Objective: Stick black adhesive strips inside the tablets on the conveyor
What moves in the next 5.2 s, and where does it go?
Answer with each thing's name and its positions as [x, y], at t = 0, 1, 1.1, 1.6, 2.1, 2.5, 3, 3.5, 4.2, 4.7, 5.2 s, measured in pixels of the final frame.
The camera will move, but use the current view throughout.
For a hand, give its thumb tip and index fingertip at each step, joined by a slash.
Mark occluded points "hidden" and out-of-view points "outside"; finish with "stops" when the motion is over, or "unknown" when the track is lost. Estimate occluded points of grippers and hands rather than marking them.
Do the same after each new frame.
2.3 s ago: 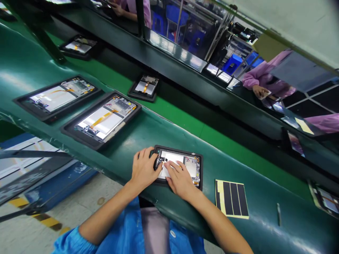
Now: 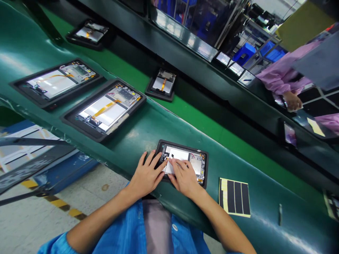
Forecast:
left hand: [162, 171]/[168, 160] [162, 172]/[166, 161] [161, 172]/[166, 161] [160, 171]/[167, 161] [161, 172]/[167, 161] [159, 172]/[165, 163] [158, 174]/[163, 166] [157, 174]/[162, 166] [163, 173]/[168, 160] [164, 172]/[168, 158] [159, 168]/[164, 153]
right hand: [169, 174]/[170, 158] [168, 176]/[167, 159] [168, 175]/[167, 160] [171, 165]/[171, 148] [168, 157]/[168, 137] [173, 154]/[171, 149] [168, 158]/[166, 160] [168, 161]/[166, 164] [170, 157]/[168, 160] [193, 161]/[192, 157] [187, 188]/[189, 182]

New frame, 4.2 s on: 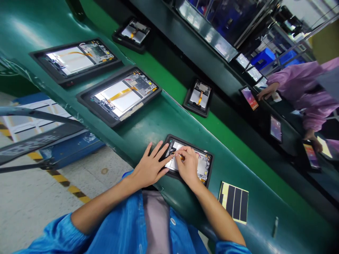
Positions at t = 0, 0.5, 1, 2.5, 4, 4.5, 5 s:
open tablet in black foam tray: [188, 160] [186, 159] [187, 159] [279, 169] stops
open tablet in black foam tray: [199, 97] [199, 97] [199, 97] [199, 97] [211, 163] [224, 173] [214, 170]
left hand: [167, 168]/[174, 155] [169, 166]/[174, 154] [165, 162]/[173, 148] [160, 157]/[167, 147] [163, 137]/[162, 124] [170, 143]/[166, 127] [174, 154]/[176, 147]
right hand: [177, 153]/[174, 156] [201, 160]/[199, 156] [190, 186]/[192, 181] [223, 142]/[224, 139] [184, 176]/[187, 172] [191, 172]/[189, 168] [182, 160]/[181, 161]

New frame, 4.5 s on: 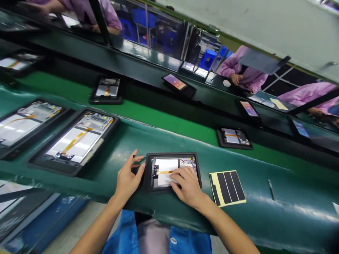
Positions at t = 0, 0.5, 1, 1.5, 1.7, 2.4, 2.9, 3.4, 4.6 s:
left hand: [144, 163]/[136, 150] [153, 171]/[153, 163] [149, 172]/[152, 167] [155, 184]/[159, 173] [155, 184]/[159, 173] [155, 185]/[159, 175] [156, 185]/[160, 173] [156, 185]/[160, 173] [155, 172]/[152, 160]
right hand: [172, 181]/[169, 177] [163, 173]/[162, 174] [163, 172]/[163, 174] [164, 173]/[163, 175] [162, 173]/[161, 173] [162, 173]/[160, 174] [163, 174]/[160, 174] [164, 180]/[159, 174] [164, 179]/[160, 170]

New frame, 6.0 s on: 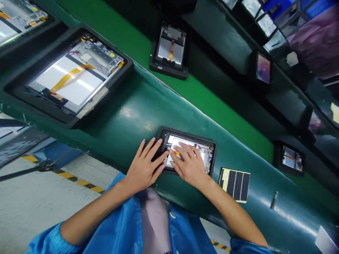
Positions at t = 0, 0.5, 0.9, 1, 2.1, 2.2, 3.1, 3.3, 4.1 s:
left hand: [162, 163]/[169, 153] [162, 163]/[170, 153] [163, 163]/[171, 153] [163, 163]/[171, 153] [164, 177]/[168, 177] [167, 179]/[168, 180] [163, 167]/[167, 156] [166, 167]/[170, 153] [168, 166]/[171, 149]
right hand: [172, 163]/[169, 152] [167, 148]/[171, 147] [170, 148]/[171, 146] [170, 148]/[171, 145] [161, 173]/[163, 173] [163, 174]/[164, 174] [172, 150]/[171, 152] [172, 149]/[171, 151] [216, 160]/[214, 155]

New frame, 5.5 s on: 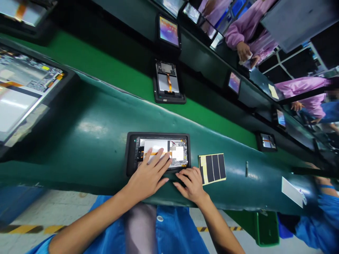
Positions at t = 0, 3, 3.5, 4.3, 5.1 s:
open tablet in black foam tray: [158, 154] [258, 126] stops
open tablet in black foam tray: [168, 80] [152, 165] [154, 162] [158, 159] [157, 157]
left hand: [170, 180]/[173, 161] [123, 161]/[131, 152] [119, 152]/[120, 149] [134, 154]/[139, 149] [137, 161]/[142, 151]
right hand: [176, 182]/[175, 175] [172, 167]/[169, 167] [152, 164]/[148, 160] [144, 160]/[143, 150] [143, 163]/[143, 150]

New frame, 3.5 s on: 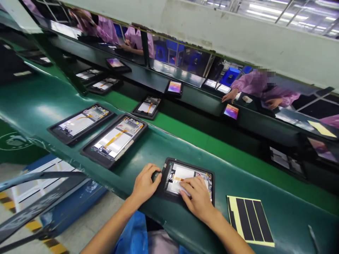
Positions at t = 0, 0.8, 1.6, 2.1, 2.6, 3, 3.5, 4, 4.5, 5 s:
left hand: [160, 174]/[160, 173] [168, 179]/[172, 175] [169, 186]/[174, 178] [169, 188]/[173, 178] [169, 188]/[174, 178] [170, 188]/[173, 179] [170, 189]/[173, 179] [169, 188]/[173, 179] [168, 188]/[173, 179] [211, 231]/[215, 216]
right hand: [182, 190]/[179, 185] [175, 187]/[175, 177] [174, 190]/[175, 177] [175, 189]/[174, 178] [175, 189]/[174, 177] [177, 189]/[174, 178] [179, 189]/[174, 179] [174, 174]/[177, 173] [190, 180]/[190, 179] [242, 212]/[238, 211]

